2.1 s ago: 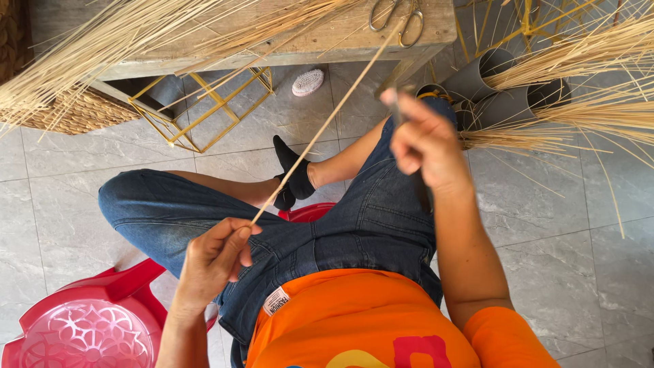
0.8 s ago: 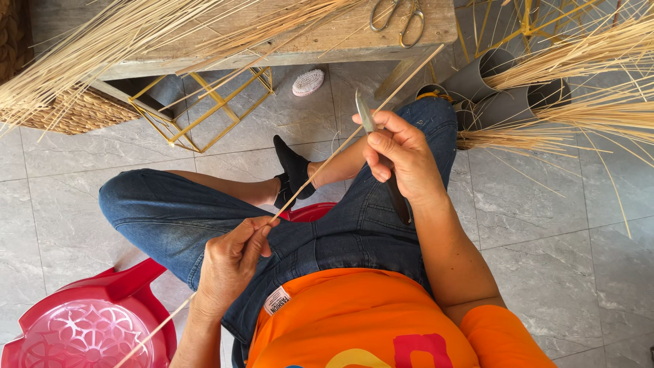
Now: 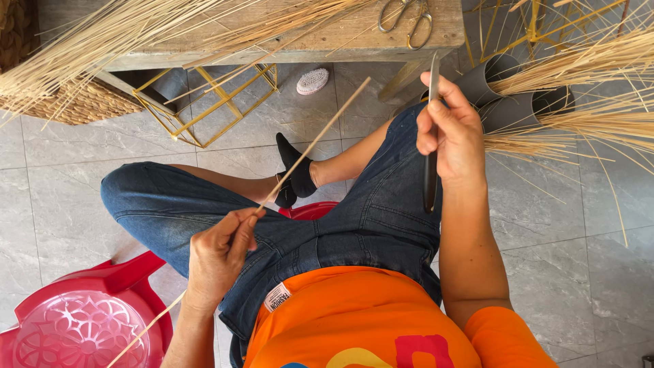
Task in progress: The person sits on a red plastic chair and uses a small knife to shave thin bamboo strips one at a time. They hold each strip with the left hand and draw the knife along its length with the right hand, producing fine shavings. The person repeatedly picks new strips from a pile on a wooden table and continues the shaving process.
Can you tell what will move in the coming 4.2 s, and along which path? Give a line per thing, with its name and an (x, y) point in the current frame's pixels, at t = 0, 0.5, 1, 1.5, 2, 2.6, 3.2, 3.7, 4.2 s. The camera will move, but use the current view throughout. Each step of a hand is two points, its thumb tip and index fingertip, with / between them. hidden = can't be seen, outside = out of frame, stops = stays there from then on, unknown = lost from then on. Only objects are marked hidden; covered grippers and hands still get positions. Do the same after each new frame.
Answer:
small knife with dark handle: (432, 131) (333, 186) (391, 170) (309, 202) (321, 205) (347, 195) (392, 162) (401, 159) (365, 180)
thin bamboo strip: (248, 222) (252, 219) (294, 183) (300, 186) (313, 178) (337, 165) (328, 177) (343, 163) (326, 178)
left hand: (254, 219)/(259, 213) (277, 200)/(275, 191) (288, 196)/(298, 181) (283, 212)/(289, 206) (287, 212)/(293, 206) (293, 210)/(300, 205) (273, 224)/(281, 224) (291, 208)/(298, 202) (293, 208)/(302, 205)
right hand: (432, 98)/(425, 74) (324, 190)/(304, 151) (382, 155)/(377, 109) (307, 206)/(290, 177) (312, 203)/(296, 185) (340, 180)/(325, 163) (386, 140)/(373, 126) (390, 137)/(379, 117) (352, 167)/(338, 154)

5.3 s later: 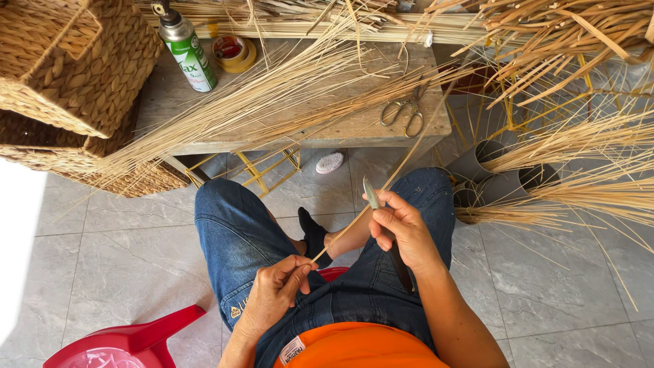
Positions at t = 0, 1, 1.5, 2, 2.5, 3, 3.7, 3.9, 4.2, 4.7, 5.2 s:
small knife with dark handle: (387, 234) (406, 221) (390, 228) (387, 227) (379, 232) (381, 231) (430, 201) (401, 223) (345, 251) (411, 215) (350, 254)
thin bamboo strip: (341, 233) (347, 231) (336, 235) (319, 247) (320, 248) (306, 257) (284, 270) (290, 265) (298, 258) (293, 266) (308, 263)
left hand: (308, 268)/(314, 266) (300, 272)/(308, 271) (303, 270)/(310, 264) (305, 264)/(312, 263) (302, 269)/(309, 269) (303, 265)/(310, 257) (301, 256)/(309, 253) (303, 249)/(312, 245) (313, 249)/(320, 244) (302, 261)/(310, 258) (313, 252)/(322, 250)
right hand: (378, 210)/(366, 197) (397, 195)/(387, 183) (377, 207)/(366, 195) (376, 206)/(365, 193) (369, 215)/(359, 199) (369, 212)/(357, 199) (428, 176)/(420, 158) (392, 205)/(383, 178) (332, 248)/(317, 229) (405, 190)/(394, 175) (339, 252)/(323, 226)

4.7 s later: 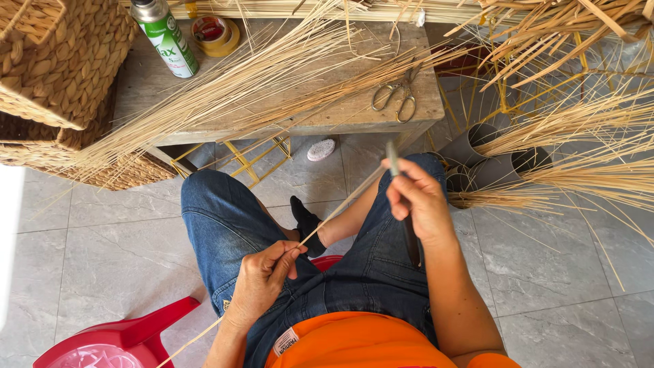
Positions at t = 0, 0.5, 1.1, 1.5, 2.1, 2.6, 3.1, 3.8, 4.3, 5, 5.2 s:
small knife with dark handle: (404, 201) (343, 242) (357, 232) (382, 209) (394, 200) (366, 226) (344, 236) (390, 206) (419, 194) (361, 226) (360, 225)
thin bamboo strip: (286, 257) (301, 253) (297, 255) (286, 265) (284, 266) (286, 257) (296, 248) (279, 266) (261, 268) (280, 259) (281, 260)
left hand: (295, 251)/(303, 247) (306, 242)/(315, 239) (307, 247)/(316, 247) (302, 252)/(311, 251) (295, 257)/(303, 257) (299, 239)/(309, 236) (308, 236)/(314, 233) (293, 255)/(300, 256) (277, 253)/(286, 253) (291, 249)/(300, 250) (291, 252)/(299, 252)
right hand: (397, 177)/(386, 161) (332, 241)/(316, 215) (344, 223)/(329, 207) (373, 190)/(359, 180) (388, 179)/(375, 168) (355, 214)/(340, 190) (333, 228)/(320, 210) (381, 184)/(369, 176) (415, 167)/(404, 151) (347, 208)/(335, 193) (347, 208)/(336, 192)

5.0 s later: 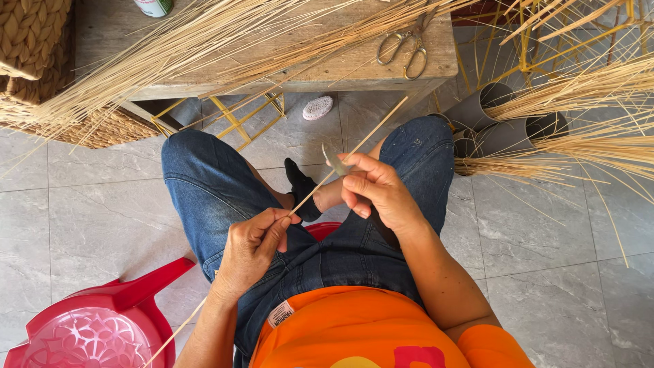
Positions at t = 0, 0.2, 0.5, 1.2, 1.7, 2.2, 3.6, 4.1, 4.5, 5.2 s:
small knife with dark handle: (361, 196) (359, 195) (361, 191) (414, 159) (358, 194) (423, 155) (397, 163) (393, 167) stops
thin bamboo strip: (276, 229) (277, 230) (276, 231) (256, 228) (272, 230) (254, 239) (194, 119) (215, 62) hidden hidden
left hand: (287, 219)/(296, 219) (287, 222)/(296, 222) (286, 223)/(294, 225) (261, 222)/(273, 222) (281, 223)/(290, 222) (266, 232)/(274, 230) (249, 88)/(249, 80) (305, 9)/(305, 6) (340, 12)/(333, 12) (340, 1)/(334, 3)
right hand: (346, 177)/(334, 160) (347, 177)/(335, 159) (350, 171)/(340, 157) (408, 135)/(398, 112) (345, 174)/(331, 163) (423, 125)/(413, 110) (393, 128)/(376, 114) (391, 136)/(370, 124) (389, 139)/(366, 127) (388, 139)/(364, 126)

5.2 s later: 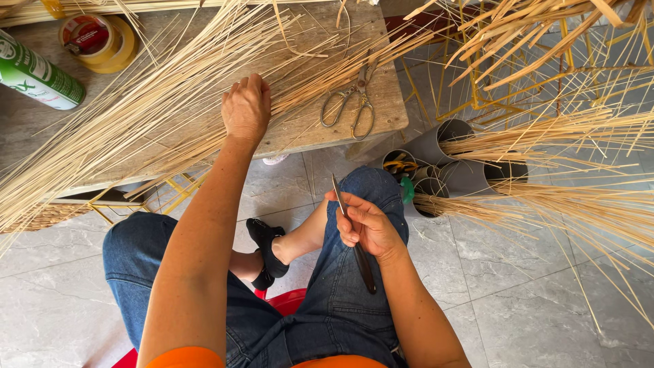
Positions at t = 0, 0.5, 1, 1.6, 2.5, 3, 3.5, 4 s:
small knife with dark handle: (353, 233) (357, 233) (346, 247) (291, 292) (349, 259) (370, 235) (408, 211) (291, 307)
thin bamboo strip: hidden (225, 134) (268, 211) (262, 267) (250, 317) (256, 310) (213, 306) (260, 286)
left hand: (277, 67)/(271, 69) (264, 102)/(262, 103) (259, 224)/(261, 212) (255, 281)/(258, 273) (246, 323)/(251, 317) (248, 326)/(251, 323) (212, 318)/(219, 312) (252, 306)/(253, 291)
right hand: (347, 203)/(322, 188) (346, 200)/(327, 187) (335, 229)/(322, 191) (275, 284)/(260, 258) (336, 237)/(318, 222) (360, 214)/(345, 200) (411, 184)/(399, 161) (276, 298)/(258, 271)

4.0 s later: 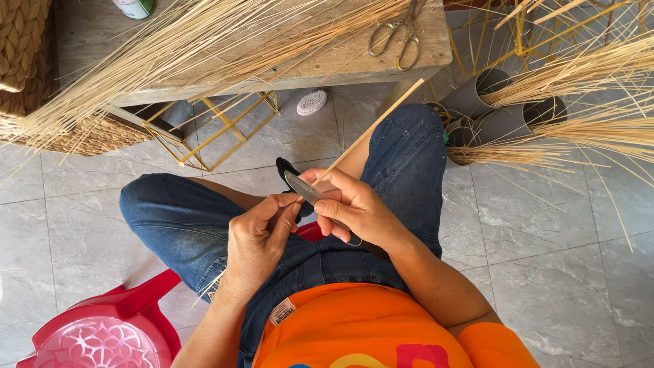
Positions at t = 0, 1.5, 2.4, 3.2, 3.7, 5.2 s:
small knife with dark handle: (332, 213) (464, 148) (362, 195) (340, 210) (417, 163) (432, 176)
thin bamboo strip: (305, 191) (262, 218) (309, 196) (314, 188) (294, 208) (291, 187)
left hand: (296, 207)/(297, 195) (259, 227)/(263, 218) (301, 208)/(303, 202) (305, 200)/(305, 194) (288, 217)/(292, 208) (274, 203)/(277, 190)
right hand: (319, 201)/(303, 179) (474, 112)/(466, 96) (353, 176)/(340, 167) (328, 201)/(312, 179) (417, 133)/(403, 117) (431, 157)/(423, 139)

